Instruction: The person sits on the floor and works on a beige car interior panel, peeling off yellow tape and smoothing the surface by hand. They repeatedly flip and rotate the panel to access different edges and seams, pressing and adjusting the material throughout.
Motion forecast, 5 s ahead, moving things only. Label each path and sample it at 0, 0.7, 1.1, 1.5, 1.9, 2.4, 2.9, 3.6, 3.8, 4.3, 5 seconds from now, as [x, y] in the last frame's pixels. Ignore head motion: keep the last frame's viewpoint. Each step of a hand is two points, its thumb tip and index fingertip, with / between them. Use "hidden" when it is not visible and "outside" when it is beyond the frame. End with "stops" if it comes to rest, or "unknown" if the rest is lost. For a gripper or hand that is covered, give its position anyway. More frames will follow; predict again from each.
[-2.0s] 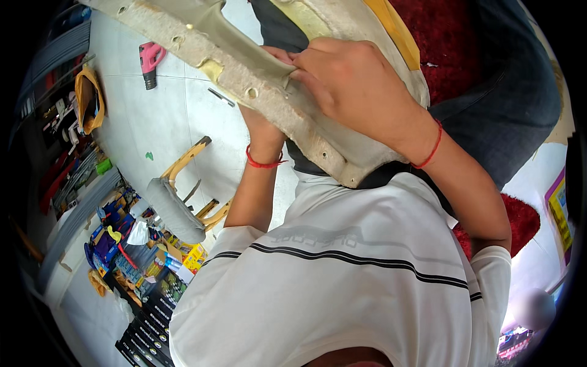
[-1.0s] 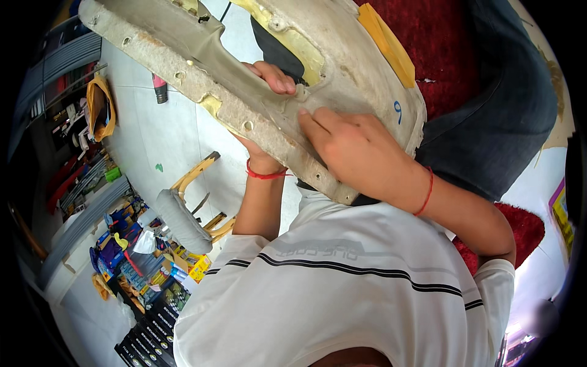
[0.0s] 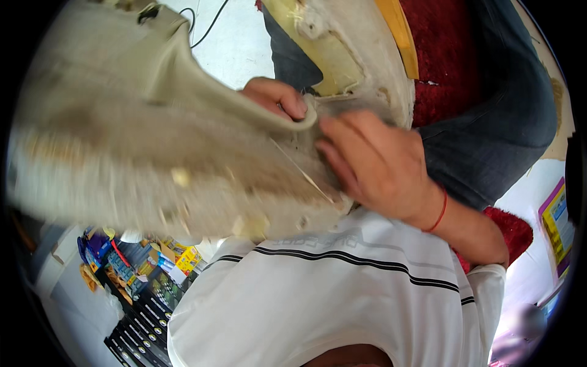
beige car interior panel: [225, 115] [192, 151] [177, 150] [126, 105] [83, 112] [128, 56] [142, 79] [120, 54] [118, 60] [129, 81] [129, 129]
left hand: [282, 138]/[287, 119] [314, 132]/[298, 112] [324, 135]/[316, 141] [308, 123]/[300, 88] [78, 59]/outside [198, 38]/outside [232, 57]/[246, 2] [239, 63]/[264, 20] [232, 52]/[259, 12] [226, 64]/[258, 34] [238, 83]/[273, 66]
right hand: [342, 147]/[328, 123] [336, 202]/[321, 186] [342, 206]/[330, 191] [280, 169]/[258, 139] [209, 175]/[207, 151] [269, 70]/[289, 85] [296, 83]/[321, 73] [331, 9]/[327, 0] [341, 38]/[348, 22] [354, 74]/[346, 61] [378, 103]/[363, 91]

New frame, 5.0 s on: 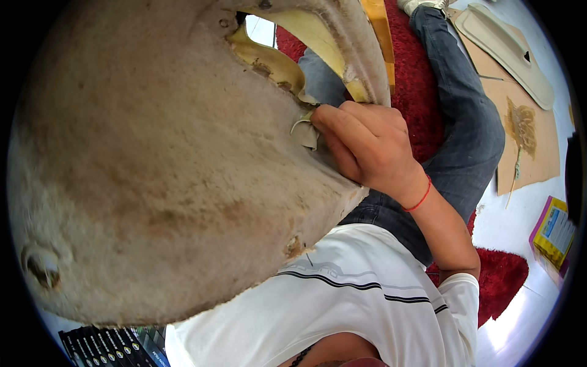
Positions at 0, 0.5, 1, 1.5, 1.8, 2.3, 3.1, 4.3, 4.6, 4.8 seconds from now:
beige car interior panel: [216, 119] [217, 130] [225, 134] [223, 139] [221, 137] [234, 108] [513, 124] [497, 144] [493, 139] [492, 134]
left hand: [271, 119]/[288, 116] [308, 100]/[322, 109] [296, 136]/[303, 136] [281, 142]/[287, 137] [277, 138]/[282, 133] [326, 93]/[336, 100] [523, 162]/[522, 123] [513, 194]/[495, 186] [519, 198]/[495, 189] [532, 176]/[501, 183]
right hand: [332, 130]/[319, 118] [338, 122]/[336, 117] [308, 143]/[314, 148] [313, 159]/[317, 153] [316, 164]/[324, 155] [330, 139]/[345, 152] [557, 188]/[555, 152] [532, 202]/[532, 179] stops

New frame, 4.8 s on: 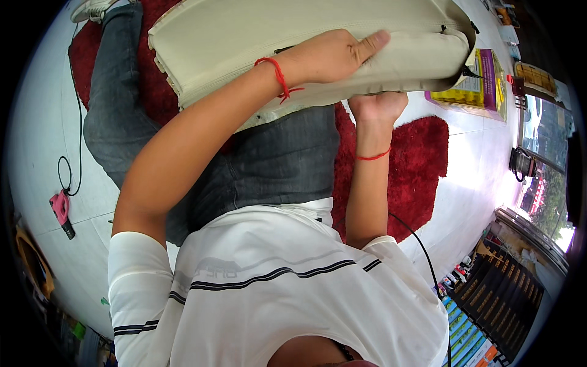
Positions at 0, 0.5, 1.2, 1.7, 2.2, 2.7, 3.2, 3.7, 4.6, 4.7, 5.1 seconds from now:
beige car interior panel: [312, 32] [285, 51] [301, 42] [298, 51] [299, 65] [298, 75] [305, 77] [321, 61] outside outside [209, 34]
left hand: [387, 43]/[351, 72] [384, 82]/[339, 62] [418, 120]/[387, 78] [372, 147]/[343, 99] [305, 147]/[290, 114] [269, 139]/[279, 132] [290, 121]/[297, 119] [308, 120]/[316, 118] [213, 73]/[256, 62] [224, 58]/[246, 40] [210, 80]/[223, 58]
right hand: [401, 70]/[388, 48] [378, 79]/[362, 53] [382, 80]/[366, 60] [385, 89]/[373, 97] [385, 78]/[370, 98] [384, 87]/[376, 104] [384, 96]/[375, 112] [376, 92]/[365, 110] [368, 29]/[345, 3] [357, 21]/outside [284, 122]/[273, 135]

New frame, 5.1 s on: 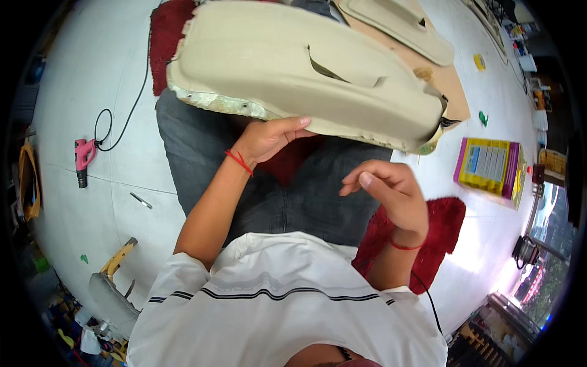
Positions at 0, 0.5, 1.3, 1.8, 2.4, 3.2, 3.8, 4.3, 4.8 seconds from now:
beige car interior panel: [307, 73] [299, 79] [299, 96] [303, 86] [298, 84] [296, 67] [293, 84] [387, 74] [446, 116]
left hand: [304, 117]/[318, 102] [316, 140]/[320, 123] [311, 147]/[310, 131] [300, 146]/[305, 129] [290, 144]/[296, 129] [214, 66]/[227, 46] [243, 87]/[233, 65] [367, 44]/[334, 44] [365, 74]/[369, 51]
right hand: [362, 177]/[348, 184] [335, 113]/[333, 117] [353, 134]/[359, 132] [318, 118]/[323, 107] [303, 95]/[307, 111] [466, 101]/[451, 83] [415, 155]/[402, 134] [470, 179]/[460, 145] [483, 191]/[470, 158]

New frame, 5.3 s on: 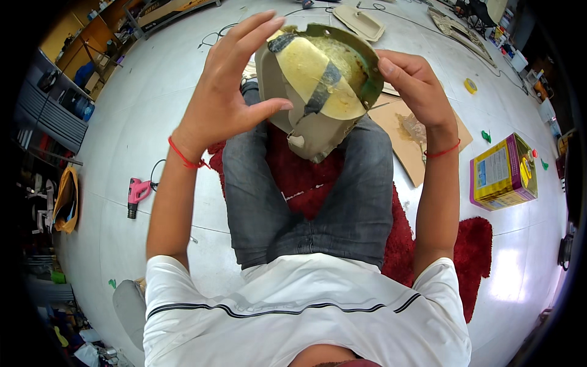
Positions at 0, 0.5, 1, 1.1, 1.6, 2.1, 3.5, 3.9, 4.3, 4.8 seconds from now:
beige car interior panel: [314, 92] [324, 87] [318, 99] [314, 96] [295, 103] [301, 115] [298, 105] [297, 104] stops
left hand: [288, 102]/[283, 19] [303, 85]/[337, 10] [299, 79]/[334, 22] [296, 65]/[332, 15] [280, 62]/[309, 8] [302, 34]/[302, 11] [294, 44]/[310, 21] [291, 29]/[306, 15] [309, 33]/[313, 12] [283, 19]/[295, 2]
right hand: [381, 62]/[357, 57] [387, 34]/[368, 21] [356, 104]/[375, 54] [357, 100]/[370, 50] [360, 72]/[355, 48] [381, 41]/[370, 15] [347, 48]/[341, 38] [357, 38]/[350, 31] [347, 29]/[344, 29] [351, 33]/[349, 26]

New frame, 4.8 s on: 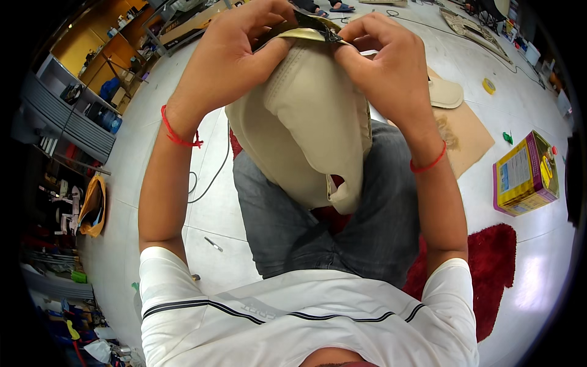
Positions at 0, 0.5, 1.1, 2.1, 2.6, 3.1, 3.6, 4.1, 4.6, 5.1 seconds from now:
beige car interior panel: [305, 115] [299, 115] [305, 114] [313, 119] [310, 118] [311, 121] [316, 118] [317, 115] [319, 119] [324, 116]
left hand: [283, 40]/[293, 22] [308, 36]/[310, 27] [328, 52]/[312, 41] [328, 48]/[319, 36] [334, 43]/[325, 40] [348, 58]/[325, 48] [341, 53]/[350, 38] [315, 37]/[330, 17] [325, 44]/[329, 26] [344, 53]/[343, 33]
right hand: [349, 46]/[347, 39] [337, 42]/[343, 41] [340, 71]/[353, 47] [362, 64]/[367, 57] [359, 57]/[367, 56] [357, 82]/[365, 66] [362, 68]/[370, 61] [334, 36]/[356, 40] [359, 78]/[362, 75] [369, 84]/[361, 65]

